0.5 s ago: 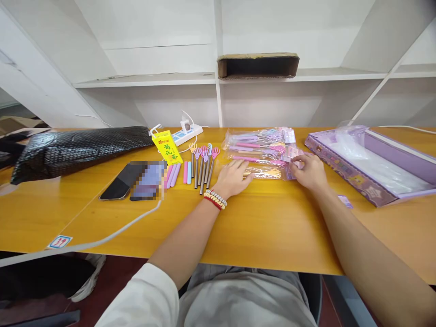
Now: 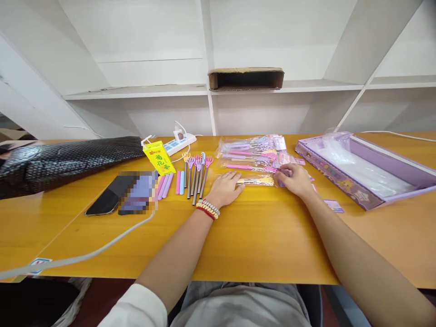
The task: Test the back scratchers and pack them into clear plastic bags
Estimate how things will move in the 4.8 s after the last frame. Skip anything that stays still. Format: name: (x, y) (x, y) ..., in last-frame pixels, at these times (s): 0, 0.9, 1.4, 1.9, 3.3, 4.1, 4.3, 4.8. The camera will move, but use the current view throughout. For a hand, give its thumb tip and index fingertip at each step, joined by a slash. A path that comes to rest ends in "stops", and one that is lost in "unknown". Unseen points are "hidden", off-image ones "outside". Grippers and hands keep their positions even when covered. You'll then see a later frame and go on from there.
left hand: (244, 185)/(241, 174) (244, 186)/(241, 177) (243, 184)/(232, 173) (243, 185)/(232, 172) (238, 179)/(235, 181) (233, 173)/(228, 187) (233, 170)/(230, 182) (225, 167)/(221, 164)
right hand: (279, 172)/(280, 169) (279, 173)/(279, 172) (278, 173)/(280, 167) (275, 174)/(277, 171) (265, 186)/(265, 175) (271, 181)/(274, 180) (271, 179)/(273, 179) (266, 187)/(265, 172)

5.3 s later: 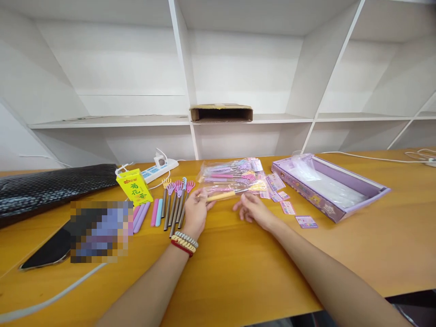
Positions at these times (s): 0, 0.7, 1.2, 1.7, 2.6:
yellow back scratcher in clear bag: (233, 192) (247, 190) (238, 190) (232, 167) (233, 173)
left hand: (207, 192)/(204, 190) (223, 198)/(224, 193) (213, 196)/(210, 193) (211, 167)/(209, 167) (206, 189)/(203, 183)
right hand: (240, 197)/(237, 201) (254, 184)/(254, 187) (273, 175)/(267, 177) (256, 165)/(259, 163) (267, 174)/(270, 172)

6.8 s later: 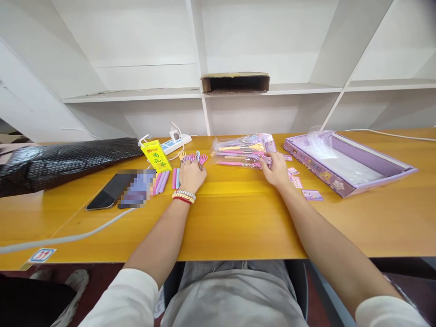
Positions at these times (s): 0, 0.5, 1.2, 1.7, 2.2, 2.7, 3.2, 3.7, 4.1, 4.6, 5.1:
pink-claw telescopic back scratcher: (202, 164) (202, 164) (202, 164) (202, 164) (203, 165) (233, 157) (247, 171) (250, 168) (249, 169) (259, 162) (254, 164)
pink handle sleeve: (155, 183) (155, 183) (155, 183) (155, 183) (155, 183) (155, 183) hidden hidden hidden (219, 170) (225, 172)
left hand: (201, 168)/(198, 167) (201, 174)/(199, 174) (201, 171)/(199, 173) (185, 170)/(185, 172) (207, 172)/(200, 173) (228, 174)/(225, 175) (177, 171)/(171, 173) unknown
right hand: (261, 162)/(262, 157) (257, 167)/(257, 164) (257, 168)/(256, 167) (258, 168)/(256, 168) (256, 169)/(256, 169) (242, 174)/(240, 179) (249, 164)/(246, 173) (247, 164)/(245, 173) (247, 165)/(244, 173) (260, 158)/(255, 164) (257, 160)/(254, 165)

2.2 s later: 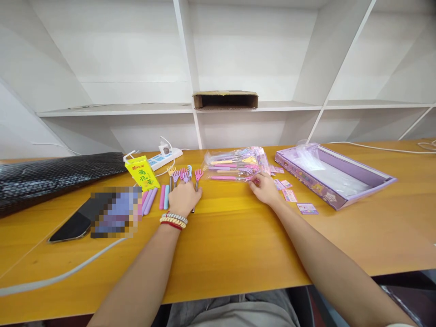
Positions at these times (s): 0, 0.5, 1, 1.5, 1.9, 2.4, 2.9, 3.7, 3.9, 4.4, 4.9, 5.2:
pink-claw telescopic back scratcher: (197, 185) (231, 178) (245, 191) (248, 188) (247, 189) (256, 180) (252, 182) (243, 187) (246, 191) (252, 193) (242, 189) (232, 193)
pink handle sleeve: (142, 203) (142, 203) hidden hidden hidden (213, 186) (220, 189) (218, 192) (223, 196) (241, 199) (230, 193) (218, 193)
left hand: (200, 187)/(193, 188) (223, 190)/(219, 191) (168, 187)/(161, 190) unknown
right hand: (252, 182)/(251, 183) (237, 189)/(235, 195) (244, 179)/(241, 188) (243, 179)/(240, 188) (243, 180)/(240, 188) (255, 172)/(250, 178) (252, 174)/(249, 179) (275, 163)/(264, 174) (286, 163)/(277, 179) (278, 169)/(276, 183) (262, 170)/(261, 179) (245, 189)/(247, 187)

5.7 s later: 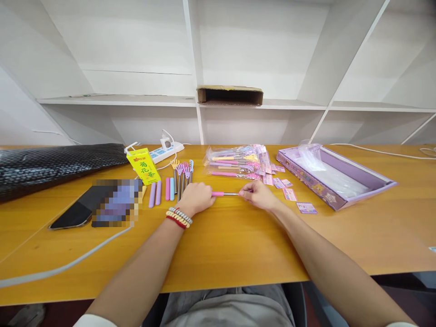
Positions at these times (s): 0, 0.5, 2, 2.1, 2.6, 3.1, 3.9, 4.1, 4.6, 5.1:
pink-claw telescopic back scratcher: (233, 194) (230, 195) (274, 166) (275, 168) (260, 174) (244, 170) (247, 173) (251, 177) (245, 175) (234, 180)
pink handle sleeve: (215, 194) (217, 195) (160, 175) (160, 175) (161, 175) (162, 176) (138, 176) (162, 175) hidden hidden
left hand: (215, 195)/(206, 197) (212, 195)/(207, 197) (188, 173)/(194, 172) (187, 174)/(192, 173) (180, 183)/(181, 182) (170, 178)/(169, 177) (167, 177)/(170, 171) (166, 177)/(168, 176) (204, 183)/(201, 182) (231, 187)/(231, 181)
right hand: (239, 194)/(242, 198) (238, 194)/(239, 199) (366, 154)/(356, 156) (376, 157)/(370, 157) (361, 164)/(345, 158) (343, 170)/(333, 164) (332, 169)/(330, 165) (345, 173)/(336, 174) (294, 163)/(288, 162) (248, 175)/(248, 180)

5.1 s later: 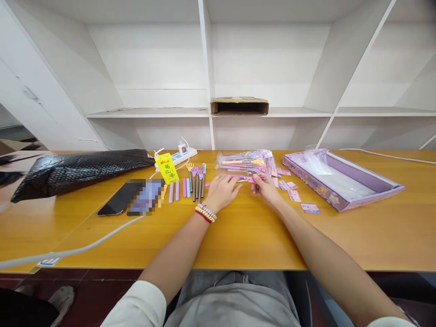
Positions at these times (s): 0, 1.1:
left hand: (240, 186)/(239, 180) (236, 187)/(231, 189)
right hand: (254, 175)/(254, 180) (245, 187)/(245, 183)

